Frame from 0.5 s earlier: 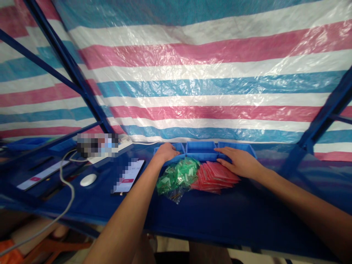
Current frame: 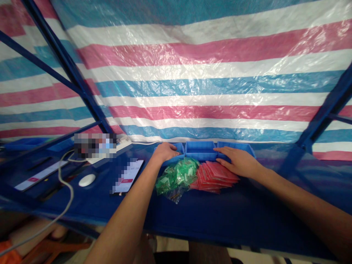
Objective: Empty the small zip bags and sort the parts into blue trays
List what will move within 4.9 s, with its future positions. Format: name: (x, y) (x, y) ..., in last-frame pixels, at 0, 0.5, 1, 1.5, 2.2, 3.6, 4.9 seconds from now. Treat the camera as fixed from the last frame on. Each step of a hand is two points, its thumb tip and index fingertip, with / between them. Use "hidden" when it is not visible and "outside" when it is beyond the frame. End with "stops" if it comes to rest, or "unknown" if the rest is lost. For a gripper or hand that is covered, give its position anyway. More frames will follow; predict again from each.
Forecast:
green zip bag of small parts: hidden (173, 152) (174, 150) (177, 147) (197, 164) (194, 205) (194, 205)
left hand: (180, 155)/(176, 152) (179, 155)/(178, 149) (180, 156)/(180, 151) (182, 150)/(179, 147) (206, 160)/(208, 155) (186, 154)/(190, 154) (188, 151)/(188, 154)
right hand: (219, 160)/(213, 150) (219, 160)/(213, 150) (219, 160)/(214, 150) (220, 159)/(214, 150) (222, 155)/(216, 149) (220, 155)/(213, 153) (216, 174)/(204, 170)

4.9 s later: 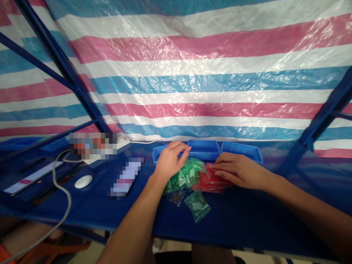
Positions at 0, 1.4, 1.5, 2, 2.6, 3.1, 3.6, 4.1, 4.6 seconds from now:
pink zip bag of metal parts: hidden (220, 170) (221, 167) (208, 152) (208, 159) (187, 137) (201, 149) (212, 155) (214, 152)
pink zip bag: hidden (223, 152) (221, 146) (212, 140) (214, 137) (219, 159) (231, 176) stops
left hand: (190, 151)/(190, 153) (204, 150)/(205, 142) (214, 153)/(209, 132) (208, 146)/(206, 146) (206, 150)/(205, 142) (184, 137)/(184, 133) (194, 146)/(200, 140) (207, 151)/(207, 141) (208, 152)/(209, 151)
right hand: (220, 174)/(208, 170) (224, 141)/(224, 144) (222, 135)/(221, 138) (207, 133)/(207, 132) (218, 145)/(220, 143) (225, 162)/(226, 160) (228, 138)/(223, 135) (219, 146)/(219, 143) (221, 154)/(223, 144)

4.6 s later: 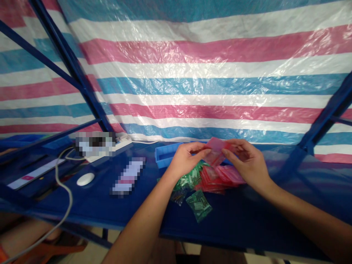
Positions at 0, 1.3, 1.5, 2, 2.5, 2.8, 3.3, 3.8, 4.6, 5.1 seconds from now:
pink zip bag of metal parts: (216, 152) (214, 144) (219, 148) (222, 146) (215, 145) (217, 148) (177, 137) (173, 152) (176, 154) (180, 153)
left hand: (211, 152)/(212, 150) (206, 147)/(210, 148) (211, 150)/(213, 152) (218, 157)/(218, 151) (209, 148)/(212, 150) (215, 154)/(217, 152) (173, 141)/(174, 138) (166, 153)/(172, 151) (170, 159)/(173, 160) (178, 158)/(180, 157)
right hand: (223, 153)/(226, 144) (226, 147)/(226, 143) (225, 148)/(228, 141) (225, 147)/(227, 147) (227, 146)/(233, 134) (225, 148)/(225, 147) (225, 149)/(224, 149) (224, 154)/(221, 152) stops

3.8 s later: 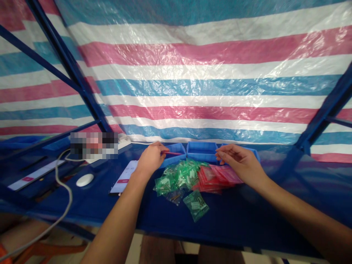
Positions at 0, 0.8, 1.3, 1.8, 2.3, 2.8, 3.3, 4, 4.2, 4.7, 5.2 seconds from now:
pink zip bag of metal parts: (171, 153) (174, 155) (178, 154) (178, 154) (178, 154) (178, 154) hidden hidden hidden hidden hidden
green zip bag of small parts: hidden hidden hidden hidden hidden hidden hidden (187, 165) (192, 155) (199, 151) (197, 153)
left hand: (164, 154)/(170, 152) (168, 160)/(171, 161) (175, 159)/(178, 158) (178, 160)/(182, 160) (177, 159)/(181, 158) (176, 159)/(179, 157) (179, 155)/(183, 155) (181, 150)/(186, 151) (192, 148)/(195, 142) (198, 156)/(199, 145) (201, 164)/(204, 153)
right hand: (219, 155)/(217, 153) (220, 154)/(218, 153) (220, 155)/(218, 154) (208, 192)/(201, 175) (207, 186)/(201, 173) (207, 181)/(200, 179) (196, 196)/(186, 176) (188, 160)/(185, 160) (193, 146)/(193, 145) (201, 156)/(203, 150) (204, 153)/(205, 140)

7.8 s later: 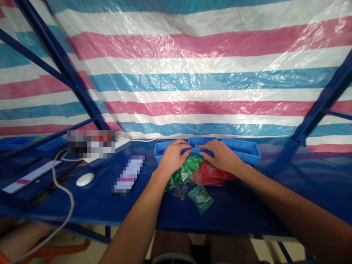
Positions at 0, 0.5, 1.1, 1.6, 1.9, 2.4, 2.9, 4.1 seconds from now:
green zip bag of small parts: (201, 199) (201, 199) (201, 199) (199, 186) (203, 151) (200, 150) stops
left hand: (191, 151)/(194, 147) (188, 152)/(193, 151) (187, 141)/(189, 143) (191, 141)/(192, 143) (204, 153)/(202, 142) (205, 155)/(204, 140) (200, 148)/(200, 144) (203, 152)/(200, 133)
right hand: (201, 154)/(198, 149) (207, 152)/(198, 151) (200, 200)/(191, 184) (197, 187)/(191, 177) (207, 145)/(208, 142) (206, 148)/(205, 140) (207, 143)/(203, 148) (206, 149)/(203, 144)

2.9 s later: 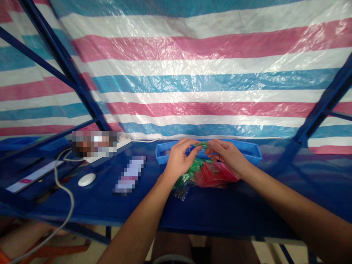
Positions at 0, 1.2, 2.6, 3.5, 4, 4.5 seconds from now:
green zip bag of small parts: (200, 149) (200, 151) (201, 145) (202, 146) (210, 147) hidden
left hand: (201, 149)/(201, 145) (204, 153)/(201, 134) (199, 147)/(200, 142) (201, 147)/(200, 142) (202, 153)/(203, 154) (196, 151)/(202, 146)
right hand: (208, 144)/(204, 148) (206, 149)/(204, 144) (212, 139)/(213, 145) (209, 142)/(208, 150) (210, 145)/(210, 144) (202, 167)/(199, 168)

